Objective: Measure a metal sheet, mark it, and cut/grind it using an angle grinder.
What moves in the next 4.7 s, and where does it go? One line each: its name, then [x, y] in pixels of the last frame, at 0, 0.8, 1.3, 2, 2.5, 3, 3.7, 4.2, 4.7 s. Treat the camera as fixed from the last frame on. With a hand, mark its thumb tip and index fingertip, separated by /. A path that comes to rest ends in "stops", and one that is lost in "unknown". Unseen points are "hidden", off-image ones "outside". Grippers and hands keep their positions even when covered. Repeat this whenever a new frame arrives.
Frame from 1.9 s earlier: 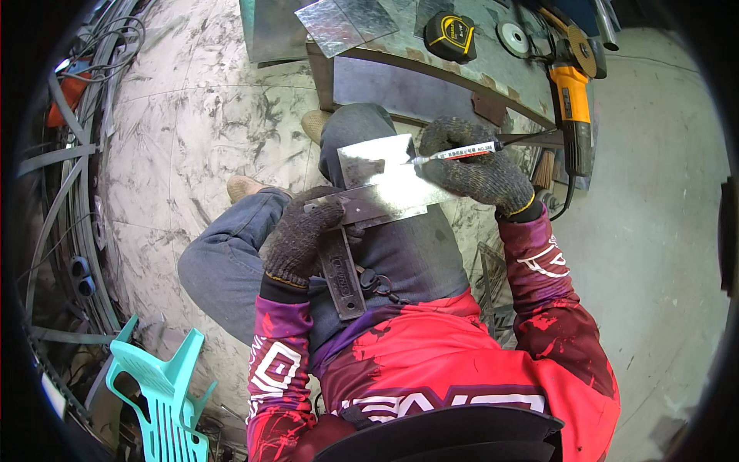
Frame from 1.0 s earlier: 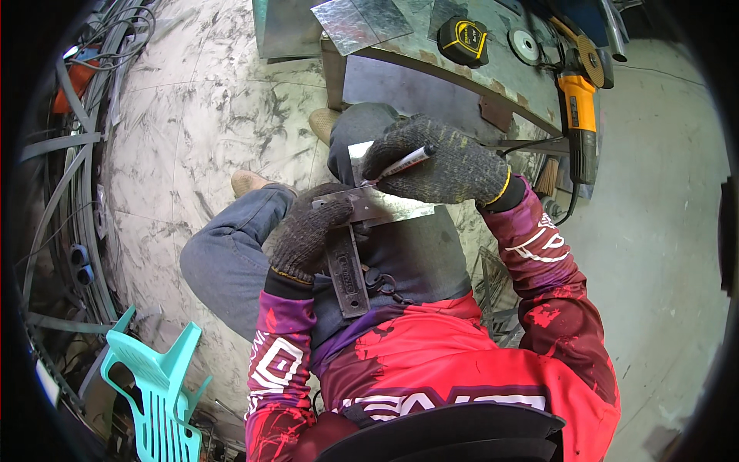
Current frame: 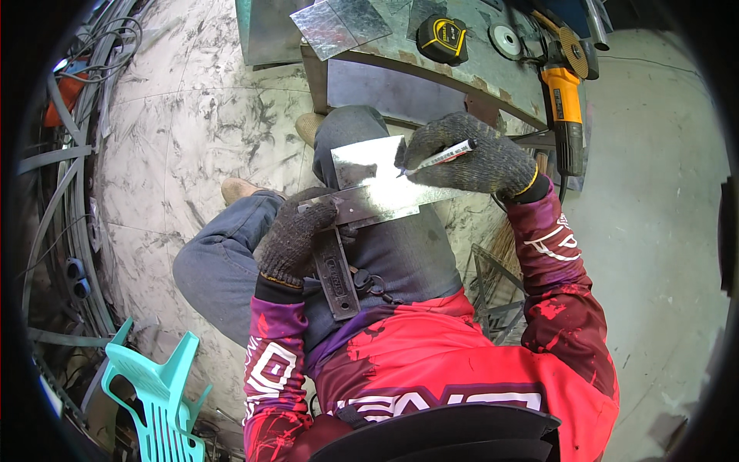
white marker pen: [442, 156] [473, 149] [475, 146] [415, 123] [392, 97] [433, 131] [455, 143] [461, 141] [471, 140]
small square metal sheet: [372, 173] [373, 173] [369, 171] [357, 168] [342, 150] [323, 30] [336, 25] [344, 27] [400, 118]
left hand: [333, 203]/[342, 197] [335, 209]/[341, 198] [339, 210]/[341, 200] [345, 216]/[330, 197] [308, 138]/[314, 127] [321, 92]/[313, 92] [317, 73]/[291, 5] [329, 68]/[310, 8] [391, 184]/[370, 99]
right hand: [422, 182]/[412, 163] [446, 169]/[440, 154] [441, 152]/[434, 136] [390, 140]/[390, 114] [370, 93]/[372, 66] [408, 117]/[407, 93] [433, 139]/[427, 117] [434, 135]/[433, 116] [398, 155]/[363, 115]

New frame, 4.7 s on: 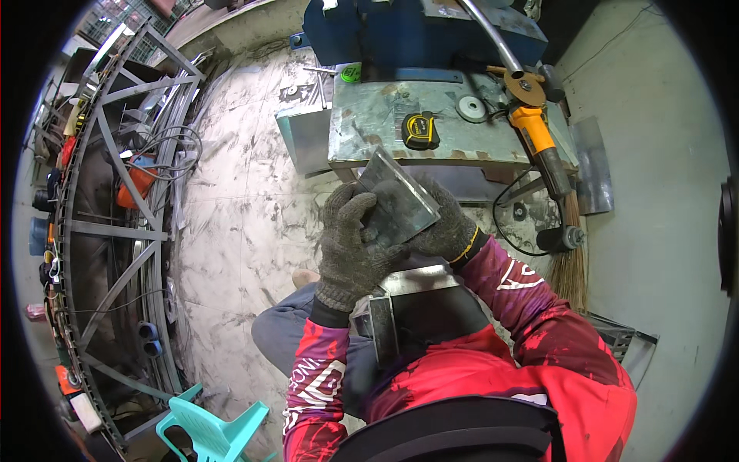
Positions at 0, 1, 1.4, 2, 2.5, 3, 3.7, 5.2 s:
white marker pen: [448, 202] [453, 196] [479, 191] [494, 193] [517, 197] [508, 188] [440, 256] [313, 270]
steel try square: [394, 285] [394, 285] [394, 285] [394, 285] [394, 285] [394, 285] [394, 285] [326, 261]
small square metal sheet: [395, 201] [355, 178] [368, 122] [360, 129] [360, 129] [360, 129] [360, 129] hidden
yellow and black tape measure: [420, 131] [420, 131] [420, 131] [420, 131] [420, 131] [420, 131] [420, 131] [372, 171]
left hand: [401, 246]/[370, 194] [380, 203]/[351, 144] [373, 145]/[363, 120] [392, 158]/[380, 145] [439, 123]/[435, 110] [434, 170]/[444, 158] [425, 265]/[437, 240] [323, 285]/[335, 283]
right hand: [395, 225]/[372, 204] [450, 217]/[438, 166] [471, 217]/[469, 168] [487, 225]/[488, 171] [518, 215]/[520, 191] [513, 197]/[509, 179] [450, 260]/[450, 253] [356, 178]/[352, 151]

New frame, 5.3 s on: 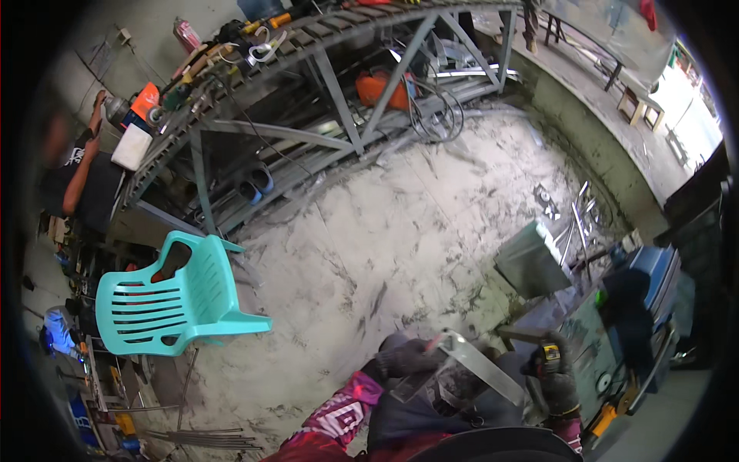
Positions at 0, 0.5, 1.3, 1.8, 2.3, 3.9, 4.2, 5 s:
white marker pen: [434, 343] [211, 208] [289, 39] [303, 32] [308, 32] hidden hidden hidden
steel try square: [461, 352] [231, 172] [311, 32] [319, 23] [319, 23] hidden hidden hidden
yellow and black tape measure: [551, 356] [483, 237] [376, 28] [363, 20] [331, 21] hidden hidden hidden
left hand: [439, 364]/[440, 363] [234, 215]/[239, 218] [302, 36]/[305, 45] [316, 32]/[317, 38] [309, 32]/[310, 38] [415, 58]/[419, 55] [386, 158]/[386, 162] [585, 275]/[575, 270]
right hand: [546, 356]/[549, 335] [474, 280]/[476, 205] [372, 36]/[374, 19] [353, 24]/[370, 15] [328, 25]/[336, 15] [406, 245]/[418, 257] [328, 356]/[327, 357] [542, 430]/[539, 435]

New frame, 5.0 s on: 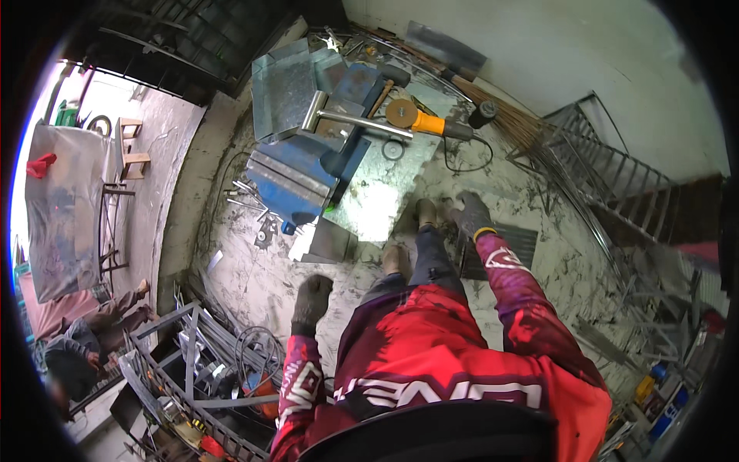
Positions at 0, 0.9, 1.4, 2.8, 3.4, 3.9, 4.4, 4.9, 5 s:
orange angle grinder: [428, 124] [480, 146] [630, 144] [493, 129] [402, 164] [385, 168] stops
locking pliers: hidden [420, 107] [420, 107] [420, 107] [420, 107] [420, 107] [408, 103] [419, 101] [436, 100]
left hand: [326, 283]/[327, 288] [418, 214]/[416, 214] [474, 205]/[470, 195] [408, 204]/[402, 185] [411, 238]/[384, 226] [405, 198]/[372, 182] [382, 191]/[362, 178] [443, 173]/[434, 164] [451, 144]/[438, 127]
right hand: [453, 215]/[459, 208] [477, 161]/[479, 153] [639, 158]/[615, 146] [491, 147]/[488, 139] [386, 181]/[404, 168] [395, 195]/[399, 184] [414, 114]/[418, 103] [429, 109]/[436, 108] [444, 109]/[448, 104]

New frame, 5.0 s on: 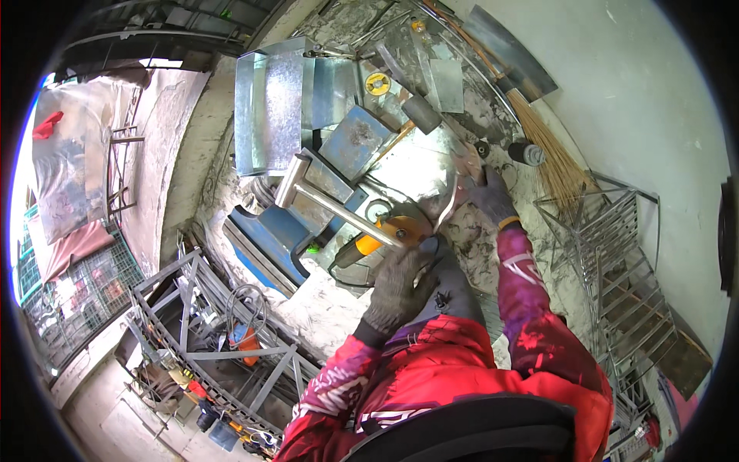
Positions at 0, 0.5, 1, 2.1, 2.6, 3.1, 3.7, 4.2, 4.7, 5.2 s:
locking pliers: [464, 167] [382, 238] [372, 297] [328, 314] [323, 382] [244, 356] [180, 303] [171, 155] [228, 140] [283, 130]
rubber mallet with wooden handle: [406, 128] [406, 128] [408, 129] [499, 233] [328, 386] [245, 355] [181, 305] [185, 144] [261, 90] [286, 94]
T-shaped steel pipe: [334, 206] [334, 206] [334, 206] [334, 206] [334, 206] [306, 197] [340, 177] [359, 202] [360, 209] [356, 213]
left hand: [439, 283]/[434, 255] [397, 273]/[405, 258] [389, 319]/[391, 293] [352, 330]/[339, 303] [345, 391]/[337, 361] [267, 364]/[259, 346] [196, 314]/[193, 284] [190, 150]/[203, 150] [272, 100]/[269, 105] [290, 107]/[288, 107]
right hand: [469, 185]/[478, 175] [396, 252]/[389, 235] [413, 122]/[431, 97] [536, 215]/[562, 142] [296, 389]/[287, 371] [299, 268]/[298, 241] [344, 223]/[358, 210] [349, 246]/[368, 236] [355, 250]/[374, 240] [351, 250]/[369, 245]

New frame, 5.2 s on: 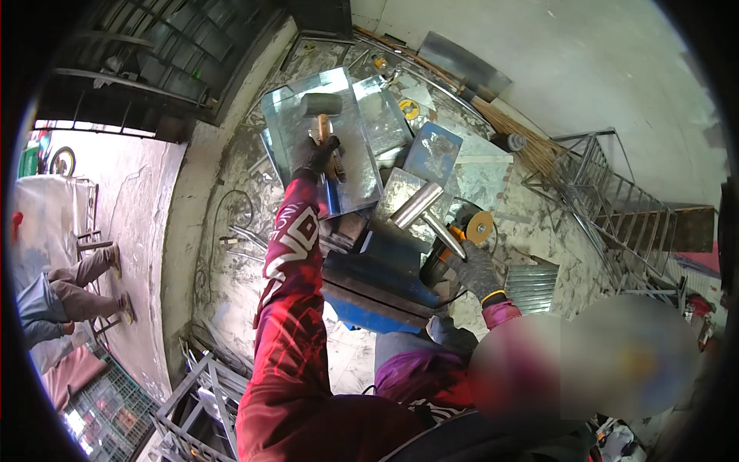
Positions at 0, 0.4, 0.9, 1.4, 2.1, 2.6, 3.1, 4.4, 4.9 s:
rubber mallet with wooden handle: [324, 129] [312, 144] stops
T-shaped steel pipe: [436, 225] [421, 193] [341, 153] [350, 155] stops
left hand: [336, 141]/[326, 145] [301, 186]/[291, 176] [302, 194]/[293, 190] [286, 195]/[287, 194] [398, 377]/[396, 376] [353, 396]/[354, 394] [313, 390]/[316, 390] [282, 294]/[284, 288] [317, 188]/[303, 167]
right hand: [449, 259]/[459, 249] [431, 230]/[442, 225] [339, 173]/[346, 177] [363, 167]/[370, 153] [464, 329]/[460, 325] [442, 397]/[440, 387] [412, 401]/[413, 392] [307, 302]/[312, 290] [328, 257]/[349, 256]

